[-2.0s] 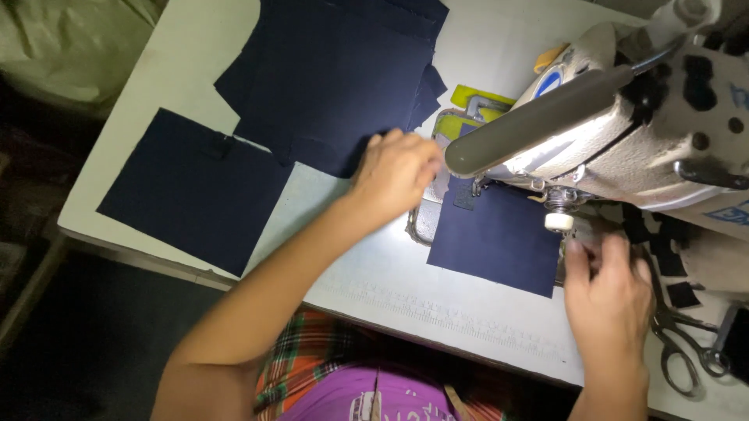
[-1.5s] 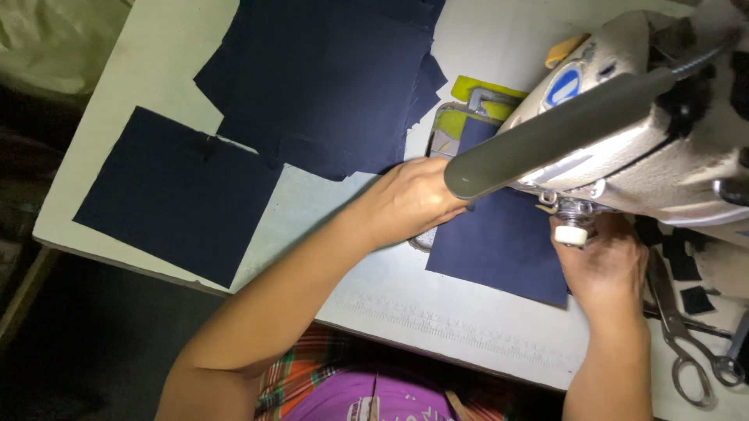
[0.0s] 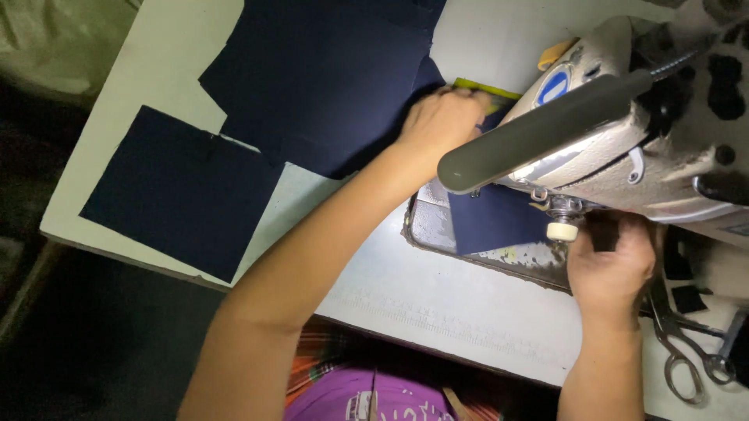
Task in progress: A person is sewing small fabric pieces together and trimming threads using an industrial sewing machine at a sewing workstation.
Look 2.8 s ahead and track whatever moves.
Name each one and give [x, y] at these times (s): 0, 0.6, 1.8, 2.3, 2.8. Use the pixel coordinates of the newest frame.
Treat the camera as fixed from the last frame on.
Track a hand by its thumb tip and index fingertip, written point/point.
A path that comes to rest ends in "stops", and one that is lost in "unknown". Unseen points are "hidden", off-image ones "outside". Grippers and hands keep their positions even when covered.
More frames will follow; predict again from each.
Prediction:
navy fabric square with velcro: [497, 187] [469, 153] [419, 200] [419, 198] [432, 169]
left hand: [469, 131]/[475, 120] [441, 194]/[464, 203] [461, 294]/[428, 266] [447, 237]/[457, 217] [452, 204]/[457, 193]
right hand: [586, 213]/[613, 193] [602, 215]/[616, 198] [653, 243]/[659, 236] unknown

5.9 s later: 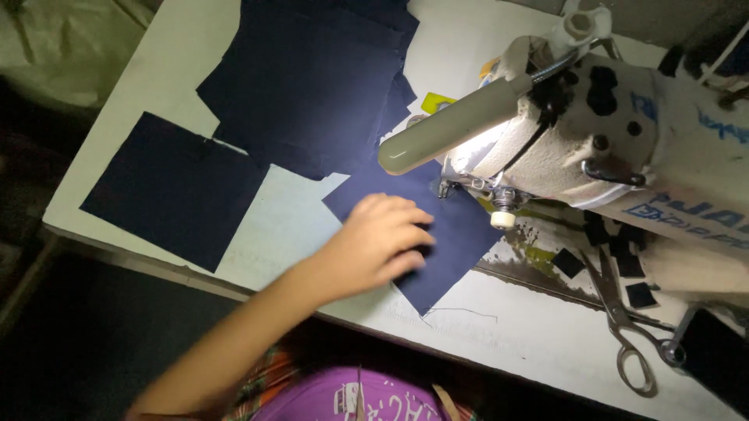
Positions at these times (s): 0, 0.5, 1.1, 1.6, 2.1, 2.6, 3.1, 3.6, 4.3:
navy fabric square with velcro: [415, 228] [394, 238] [351, 250] [348, 246] [358, 246] [375, 246] [382, 248] [375, 245] [365, 243]
black smartphone: [714, 354] [714, 354] [745, 377] [729, 364] [729, 362] [726, 363] [724, 363] [731, 378] [731, 378]
left hand: [415, 254]/[423, 237] [408, 282]/[400, 273] [363, 277]/[345, 285] [355, 269]/[336, 275] [364, 265]/[338, 283] [374, 265]/[347, 294] [384, 265]/[352, 294] [373, 263]/[347, 293] [362, 262]/[336, 291]

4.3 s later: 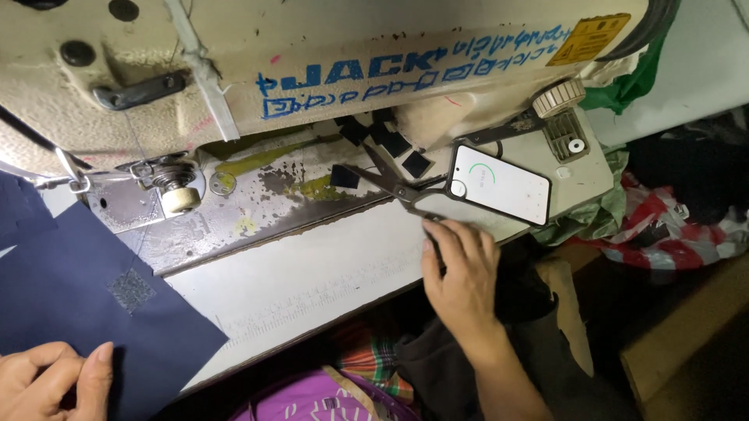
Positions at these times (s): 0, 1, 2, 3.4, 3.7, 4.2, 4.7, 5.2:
navy fabric square with velcro: [82, 313] [80, 312] [27, 343] [79, 372] [98, 355] [101, 352] [139, 324] [132, 339]
metal tailor's scissors: [406, 194] [377, 175] [370, 169] [191, 257] [292, 248] [222, 254] [321, 251] [321, 251]
left hand: [95, 337]/[78, 398] [100, 335]/[76, 391] [77, 362]/[57, 334] [100, 376]/[114, 359] [127, 362]/[131, 347] [138, 363]/[138, 347] [175, 318]/[144, 276] [103, 350]/[103, 318]
right hand: [424, 243]/[427, 224] [367, 227]/[362, 210] [413, 156]/[402, 141] [132, 271]/[163, 258] [232, 245]/[245, 250] [151, 264]/[185, 256] [345, 180]/[315, 171] [329, 191]/[326, 166]

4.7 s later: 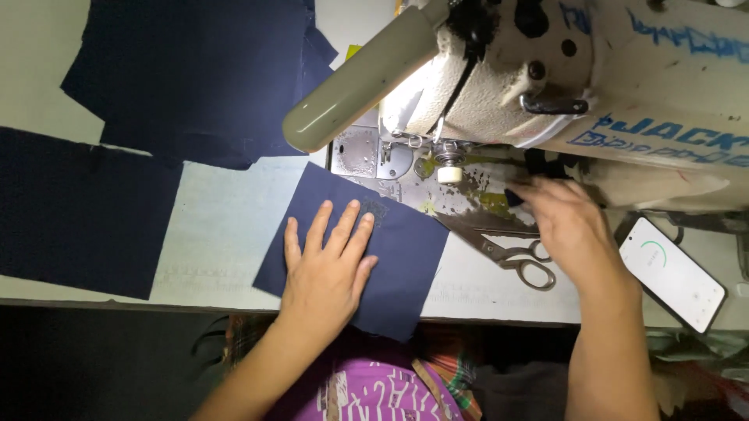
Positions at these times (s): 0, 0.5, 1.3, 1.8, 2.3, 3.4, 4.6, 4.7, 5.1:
navy fabric square with velcro: [351, 251] [356, 258] [360, 259] [357, 258] [358, 257] [141, 80] [201, 78] stops
navy fabric square with velcro: [70, 213] [70, 213] [70, 213] [70, 213] [70, 213] [70, 213] [37, 218] [35, 235] [181, 254]
small black velcro square: [514, 195] [515, 189] [424, 211] [359, 215] [357, 215] [145, 26] [106, 45] stops
left hand: [374, 259]/[369, 218] [331, 259]/[340, 236] [317, 266]/[332, 244] [315, 260]/[329, 238] [317, 258]/[333, 235] [43, 42]/outside [105, 237]/[92, 222] [89, 259]/[85, 246] [210, 305]/[220, 292]
right hand: [541, 206]/[516, 189] [518, 209]/[519, 187] [419, 214]/[420, 198] [347, 210]/[347, 203] [339, 211]/[341, 205] [586, 232]/[576, 215] unknown

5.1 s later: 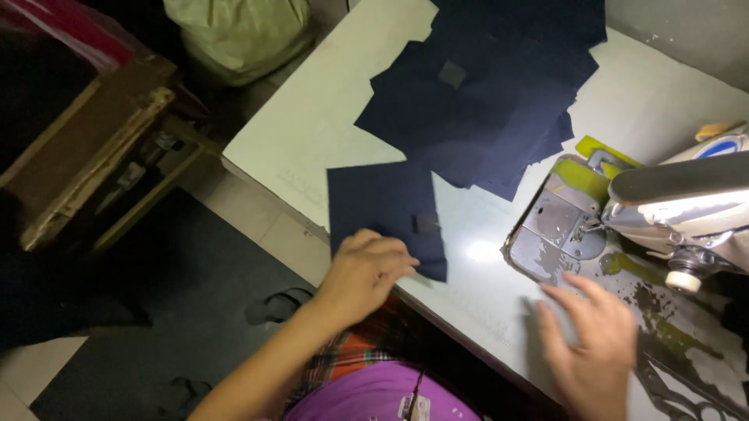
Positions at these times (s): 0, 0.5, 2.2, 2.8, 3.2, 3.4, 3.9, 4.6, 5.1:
navy fabric square with velcro: [386, 222] [424, 259] [498, 263] [512, 246] [549, 257] [544, 262] [551, 255] hidden hidden
plain navy fabric square: hidden hidden [604, 415] [495, 354] [492, 265] [504, 283] [504, 281] [510, 284] [496, 294]
left hand: [408, 269]/[417, 264] [427, 227]/[434, 220] [487, 333]/[483, 331] [475, 327]/[492, 322] [530, 237]/[538, 225] [504, 250]/[495, 232] [497, 243]/[484, 239] [504, 233]/[478, 223] [526, 363]/[566, 327]
right hand: [538, 308]/[546, 286] [480, 306]/[473, 288] outside/[624, 418] [531, 409]/[536, 391] [528, 319]/[531, 295] [580, 323]/[573, 303] [560, 334]/[561, 316] [564, 325]/[569, 308] [583, 335]/[612, 308]

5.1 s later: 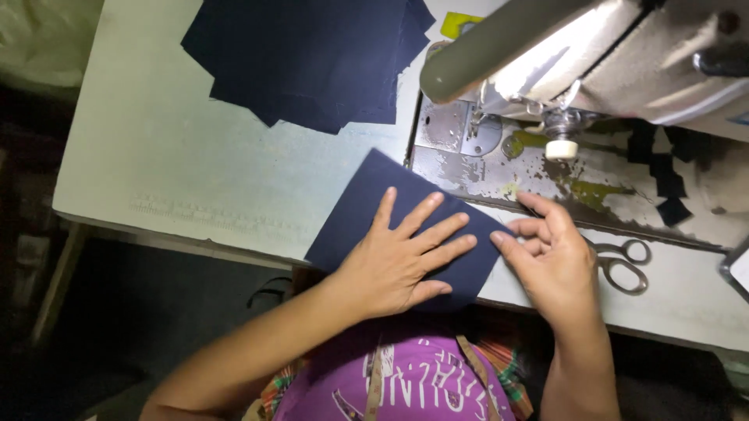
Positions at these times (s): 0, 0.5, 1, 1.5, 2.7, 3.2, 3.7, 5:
plain navy fabric square: [404, 234] [415, 249] [414, 211] [420, 213] [423, 209] [423, 213] [417, 217] [411, 223]
stack of navy fabric pieces: [304, 49] [304, 49] [304, 49] [304, 49] [304, 49] [304, 49] [304, 49] [168, 121]
left hand: [452, 292]/[476, 240] [473, 279]/[472, 219] [471, 231]/[465, 175] [462, 281]/[466, 272] [470, 274]/[467, 269] [473, 288]/[463, 275] [373, 135]/[376, 112] [175, 198]/[185, 174]
right hand: [497, 239]/[519, 198] [534, 247]/[528, 221] [493, 256]/[497, 235] [517, 268]/[504, 261] [501, 273]/[498, 267] [493, 274]/[493, 270] [470, 181]/[487, 154] [464, 184]/[451, 166]

